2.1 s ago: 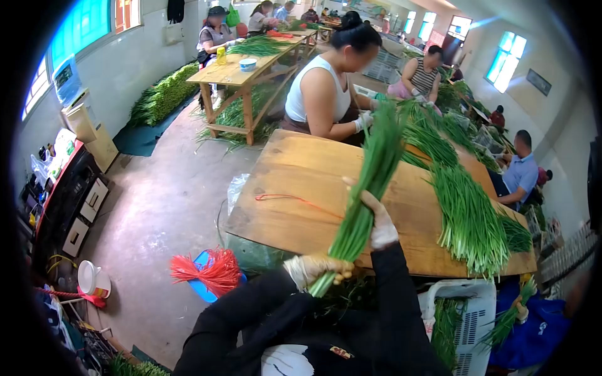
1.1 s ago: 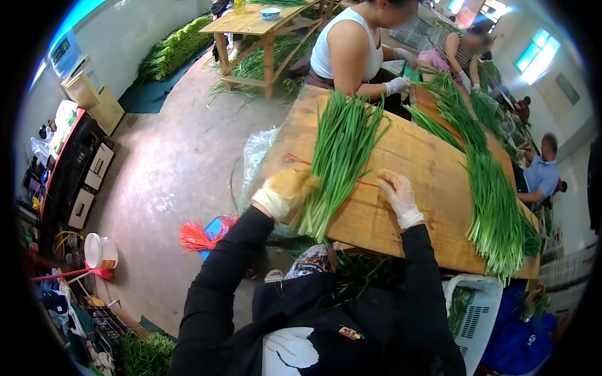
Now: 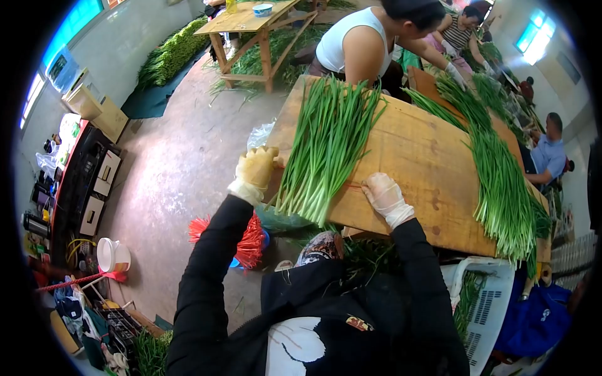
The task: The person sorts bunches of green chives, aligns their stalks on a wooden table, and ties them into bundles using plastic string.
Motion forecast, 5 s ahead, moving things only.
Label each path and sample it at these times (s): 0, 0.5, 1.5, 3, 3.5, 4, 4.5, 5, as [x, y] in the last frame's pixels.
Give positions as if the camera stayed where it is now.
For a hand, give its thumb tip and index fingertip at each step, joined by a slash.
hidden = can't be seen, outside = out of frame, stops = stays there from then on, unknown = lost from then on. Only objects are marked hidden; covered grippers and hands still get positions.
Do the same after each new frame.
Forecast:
bunch of green chives: [326, 150] [326, 150] [329, 145] [338, 142] stops
bunch of green chives: hidden hidden hidden [498, 181] [486, 187] [470, 196] [456, 207] [450, 205]
left hand: [276, 159]/[274, 157] [286, 181]/[285, 173] [303, 175]/[304, 158] [471, 206]/[458, 188] [469, 205]/[469, 206] [448, 239]/[453, 236] [439, 235]/[445, 247] [433, 252]/[436, 250]
right hand: [363, 189]/[366, 187] [368, 191]/[367, 185] [295, 210]/[302, 196] [478, 211]/[497, 213] [471, 228]/[474, 222] [486, 227]/[489, 214] [462, 246]/[454, 248] [455, 251]/[451, 247]

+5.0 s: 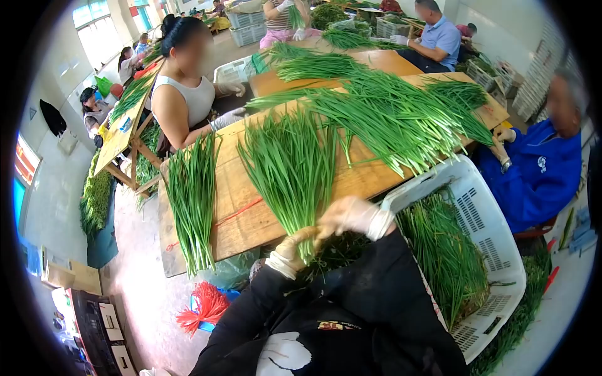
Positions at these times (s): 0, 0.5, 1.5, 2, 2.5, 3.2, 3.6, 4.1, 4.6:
bunch of green chives: [293, 179] [292, 182] [273, 136] [299, 142] [294, 148] [284, 157] [296, 166] [312, 145] [336, 209]
left hand: [309, 230]/[318, 224] [308, 249]/[318, 240] [279, 176]/[292, 175] [306, 186]/[308, 184] [301, 185]/[309, 187] [298, 197]/[306, 193] [282, 230]/[285, 232] [283, 263]/[295, 254] [346, 280]/[355, 273]
right hand: [327, 214]/[324, 212] [313, 131]/[312, 128] [362, 247]/[363, 235] [333, 183]/[335, 189] [323, 179]/[316, 182] [303, 213]/[310, 210] [355, 179]/[351, 165] [402, 169]/[395, 164] [355, 233]/[327, 236]

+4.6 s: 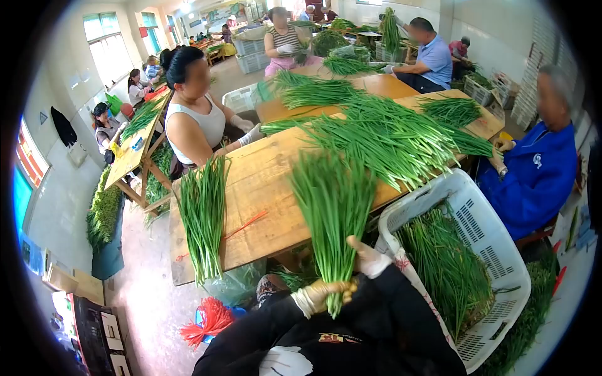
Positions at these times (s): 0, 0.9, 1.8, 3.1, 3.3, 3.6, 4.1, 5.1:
bunch of green chives: [334, 221] [298, 93] [240, 136] [307, 139] [329, 150] [334, 162] [325, 133] [318, 205]
left hand: [345, 285]/[354, 280] [315, 153]/[305, 124] [275, 158]/[272, 149] [304, 118]/[316, 123] [304, 174]/[302, 158] [333, 254]/[338, 240] [324, 192]/[319, 175] [330, 253]/[334, 251]
right hand: [351, 241]/[327, 246] [292, 175]/[295, 141] [325, 213]/[332, 163] [326, 207]/[311, 197] [344, 191]/[325, 192] [342, 196]/[331, 198] [307, 205]/[311, 195] [316, 271]/[331, 283]

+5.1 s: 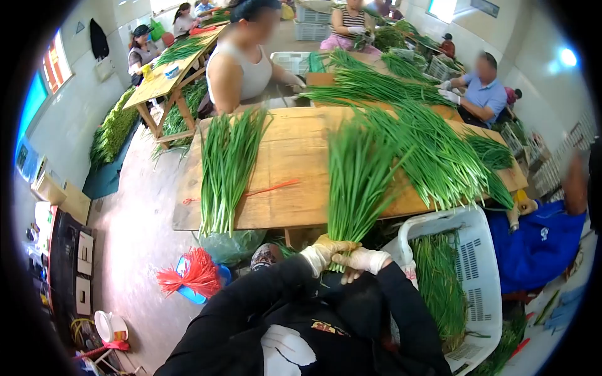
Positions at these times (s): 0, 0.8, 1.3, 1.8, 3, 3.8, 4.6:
bunch of green chives: [356, 193] [247, 138] [218, 160] [223, 167] [228, 165] stops
left hand: [355, 244]/[357, 244] [241, 206]/[247, 190] [210, 202]/[201, 178] [233, 200]/[199, 167] [220, 191]/[193, 166] [196, 193]/[198, 188] [240, 166]/[245, 150]
right hand: [334, 258]/[343, 275] [230, 138]/[224, 138] [201, 163]/[200, 165] [217, 152]/[228, 136] [335, 282]/[349, 270] [270, 198]/[271, 193] [424, 188]/[439, 178]

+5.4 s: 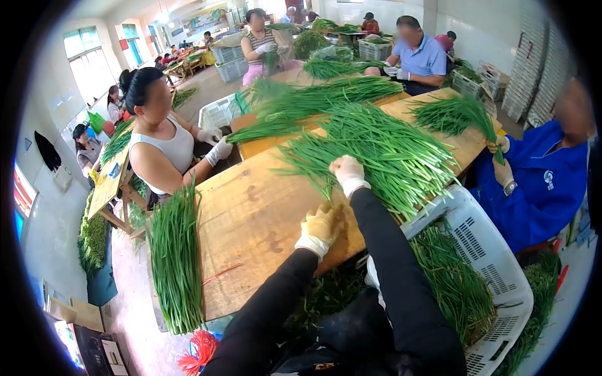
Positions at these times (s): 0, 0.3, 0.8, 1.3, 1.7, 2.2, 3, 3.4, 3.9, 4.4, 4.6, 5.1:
bunch of green chives: [329, 164] [335, 174] [341, 173] [310, 212] [301, 210] [300, 208] [317, 210] [286, 210] [281, 223] [247, 227] [207, 178] [213, 181]
left hand: [339, 224]/[338, 207] [328, 209]/[324, 202] [328, 222]/[319, 208] [285, 284]/[279, 263] [292, 287]/[290, 282] [286, 305]/[286, 300] [330, 242]/[311, 236] [300, 252]/[253, 220] [281, 272]/[259, 245] [285, 311]/[276, 286] [256, 259]/[230, 218] [253, 234]/[245, 217]
right hand: [331, 166]/[333, 167] [359, 148]/[353, 148] [350, 205]/[358, 192] [313, 241]/[317, 232] [291, 245]/[299, 240] [321, 259]/[317, 229] [352, 244]/[368, 229] [271, 279]/[278, 270] [309, 263]/[308, 269] [225, 253]/[225, 243] [166, 232]/[170, 187] [179, 272]/[182, 232]

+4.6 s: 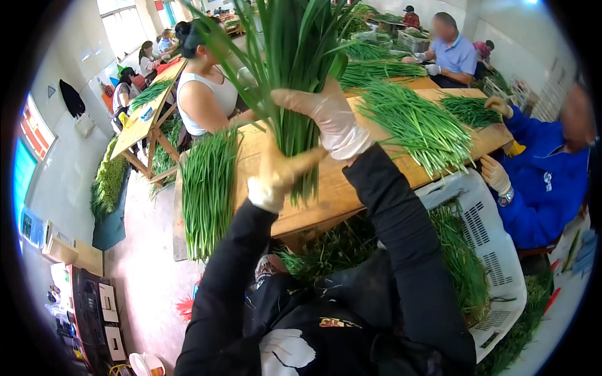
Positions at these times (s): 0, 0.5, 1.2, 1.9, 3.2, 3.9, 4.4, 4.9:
bunch of green chives: [293, 89] [293, 97] [236, 110] [215, 161] [256, 109] [282, 107] [317, 173] [309, 200]
single chive stalk: hidden hidden [357, 216] [368, 210] [353, 156] stops
left hand: [323, 156]/[303, 126] [317, 144]/[310, 131] [260, 121]/[254, 100] [214, 148]/[220, 136] [293, 133]/[285, 117] [302, 123]/[302, 119] [307, 205]/[301, 184] [325, 257]/[318, 247]
right hand: [277, 100]/[278, 78] [272, 137]/[269, 120] [343, 222]/[339, 182] [385, 149]/[370, 146] [332, 197]/[337, 160] [293, 206]/[300, 177] [321, 219]/[309, 222] [305, 280]/[304, 269]

